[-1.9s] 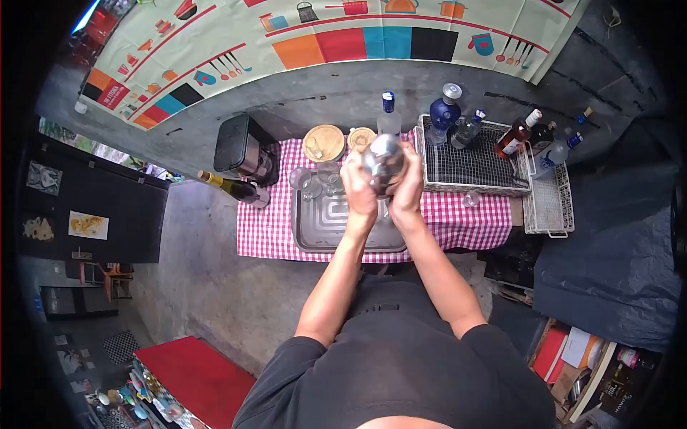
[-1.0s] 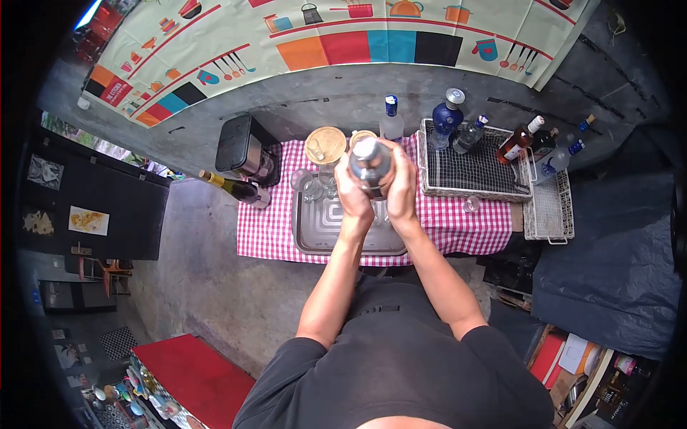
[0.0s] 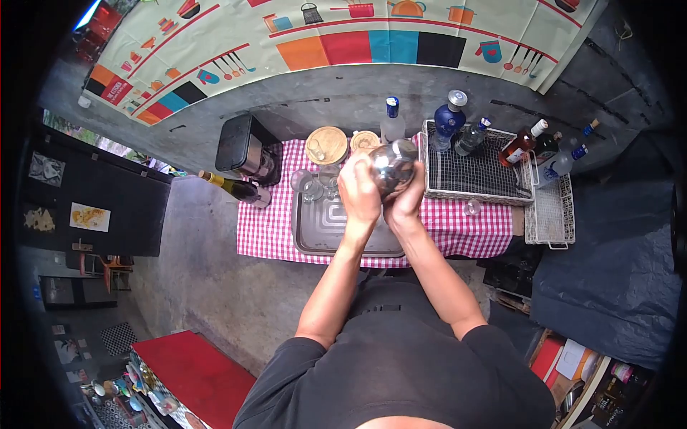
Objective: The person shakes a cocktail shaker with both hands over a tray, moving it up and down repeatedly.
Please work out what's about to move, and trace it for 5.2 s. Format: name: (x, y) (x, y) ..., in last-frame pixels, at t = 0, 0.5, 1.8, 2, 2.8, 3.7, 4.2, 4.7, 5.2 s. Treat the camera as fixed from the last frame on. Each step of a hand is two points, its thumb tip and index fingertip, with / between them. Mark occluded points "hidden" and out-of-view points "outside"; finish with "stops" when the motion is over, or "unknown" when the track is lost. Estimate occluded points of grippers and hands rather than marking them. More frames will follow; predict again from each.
stainless steel cocktail shaker: (392, 167) (395, 168) (387, 173) (368, 176) (396, 171) (402, 172) (399, 172) (386, 172) (385, 174)
left hand: (357, 157)/(370, 158) (365, 156)/(376, 160) (361, 161)/(369, 164) (337, 164)/(363, 159) (369, 157)/(379, 165) (378, 156)/(382, 161) (374, 155)/(383, 162) (358, 159)/(379, 160) (355, 161)/(375, 156)
right hand: (413, 161)/(391, 152) (415, 162)/(395, 158) (411, 162)/(388, 156) (397, 161)/(376, 156) (416, 166)/(396, 157) (420, 167)/(396, 157) (418, 164)/(396, 155) (414, 158)/(392, 155) (413, 161)/(390, 157)

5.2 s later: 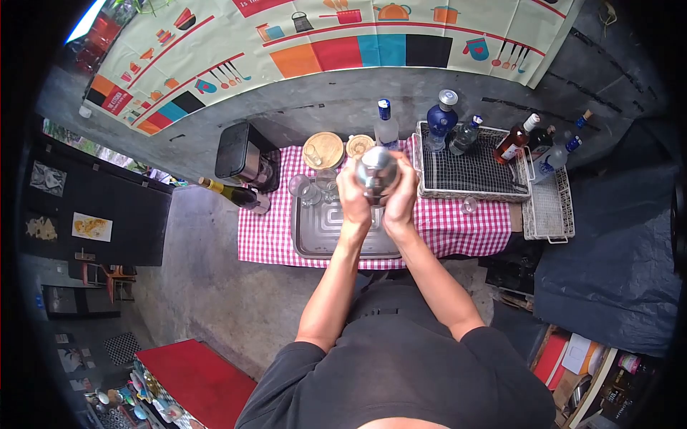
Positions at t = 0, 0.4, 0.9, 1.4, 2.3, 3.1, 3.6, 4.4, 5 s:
stainless steel cocktail shaker: (377, 173) (385, 173) (386, 172) (386, 173) (391, 170) (383, 172) (391, 172) (359, 177) (368, 178)
left hand: (348, 161)/(367, 157) (357, 160)/(371, 160) (358, 156)/(374, 159) (359, 159)/(375, 155) (364, 155)/(376, 163) (355, 162)/(371, 160) (363, 159)/(370, 165) (333, 172)/(360, 159) (336, 169)/(360, 159)
right hand: (404, 158)/(381, 156) (410, 163)/(391, 157) (413, 157)/(387, 151) (407, 161)/(382, 152) (411, 162)/(388, 154) (406, 162)/(385, 159) (409, 164)/(388, 156) (387, 161)/(372, 160) (396, 160)/(375, 158)

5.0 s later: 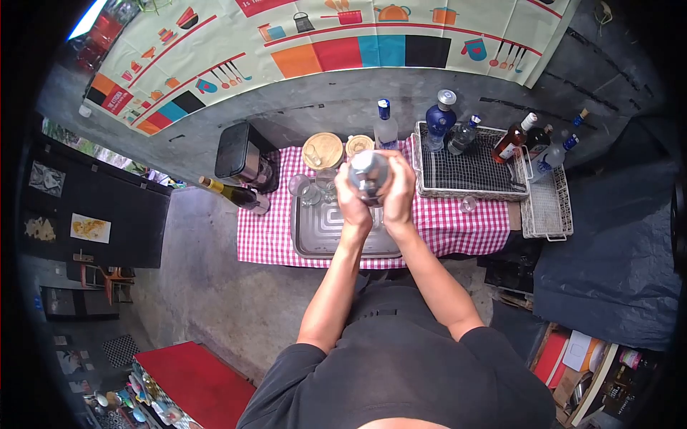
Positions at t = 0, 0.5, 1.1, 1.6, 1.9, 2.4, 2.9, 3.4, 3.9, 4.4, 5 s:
stainless steel cocktail shaker: (369, 175) (372, 173) (390, 171) (395, 169) (363, 171) (366, 169) (375, 168) (376, 166) (378, 167) (382, 168) (370, 170)
left hand: (338, 166)/(361, 157) (342, 163)/(367, 161) (363, 159)/(374, 158) (370, 156)/(375, 158) (333, 164)/(360, 154) (336, 161)/(362, 153) (343, 156)/(366, 152) (346, 154)/(372, 149) (334, 159)/(371, 146) (354, 154)/(371, 148) (337, 161)/(360, 151)
right hand: (397, 157)/(376, 155) (398, 155)/(377, 155) (409, 163)/(386, 156) (414, 162)/(390, 153) (388, 152)/(374, 152) (389, 149)/(372, 149) (400, 150)/(376, 151) (404, 152)/(378, 145) (408, 155)/(384, 146) (408, 160)/(381, 155) (398, 154)/(372, 145)

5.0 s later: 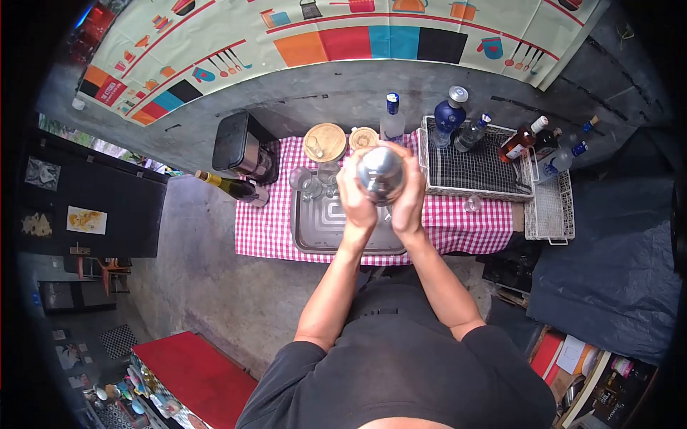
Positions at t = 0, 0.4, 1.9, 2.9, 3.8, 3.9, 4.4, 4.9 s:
stainless steel cocktail shaker: (381, 174) (395, 170) (358, 175) (361, 172) (355, 174) (379, 174) (386, 177) (390, 178)
left hand: (345, 163)/(370, 151) (370, 151)/(383, 157) (335, 153)/(360, 156) (341, 160)/(363, 155) (332, 161)/(355, 155) (351, 156)/(368, 161) (359, 157)/(371, 163) (361, 158)/(375, 160)
right hand: (413, 159)/(384, 147) (418, 166)/(394, 154) (387, 166)/(370, 151) (389, 161)/(370, 153) (378, 163)/(365, 153) (406, 171)/(383, 160) (410, 175)/(387, 161) (414, 175)/(392, 163)

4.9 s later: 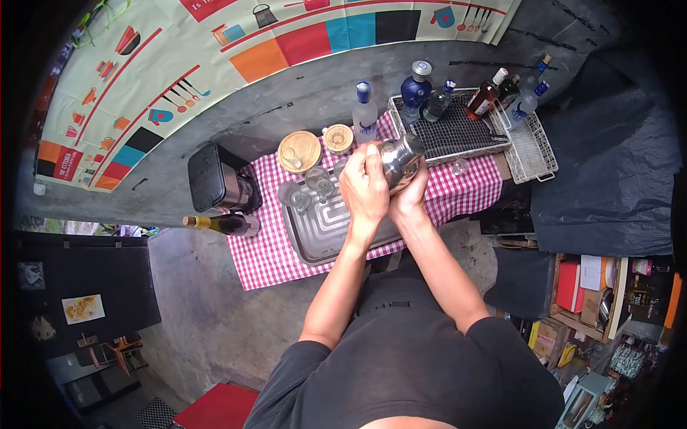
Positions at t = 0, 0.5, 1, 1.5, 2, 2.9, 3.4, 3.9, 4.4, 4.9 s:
stainless steel cocktail shaker: (396, 162) (396, 163) (396, 166) (397, 164) (391, 165) (394, 167) (388, 169) (388, 171) (386, 174) (385, 180)
left hand: (367, 149)/(377, 148) (372, 149)/(378, 148) (371, 154)/(378, 148) (371, 151)/(382, 149) (368, 149)/(378, 146) (372, 154)/(377, 152) (362, 157)/(375, 151) (372, 157)/(379, 152) (358, 161)/(371, 153) (368, 169)/(375, 160)

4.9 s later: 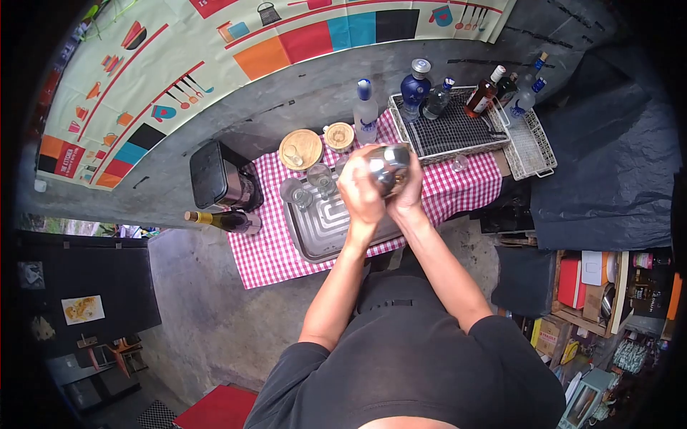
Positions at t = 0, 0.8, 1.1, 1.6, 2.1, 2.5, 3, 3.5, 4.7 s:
left hand: (371, 159)/(377, 152) (361, 166)/(375, 157) (345, 166)/(370, 158) (347, 162)/(379, 153) (355, 160)/(383, 153) (364, 149)/(382, 146) (355, 145)/(373, 138) stops

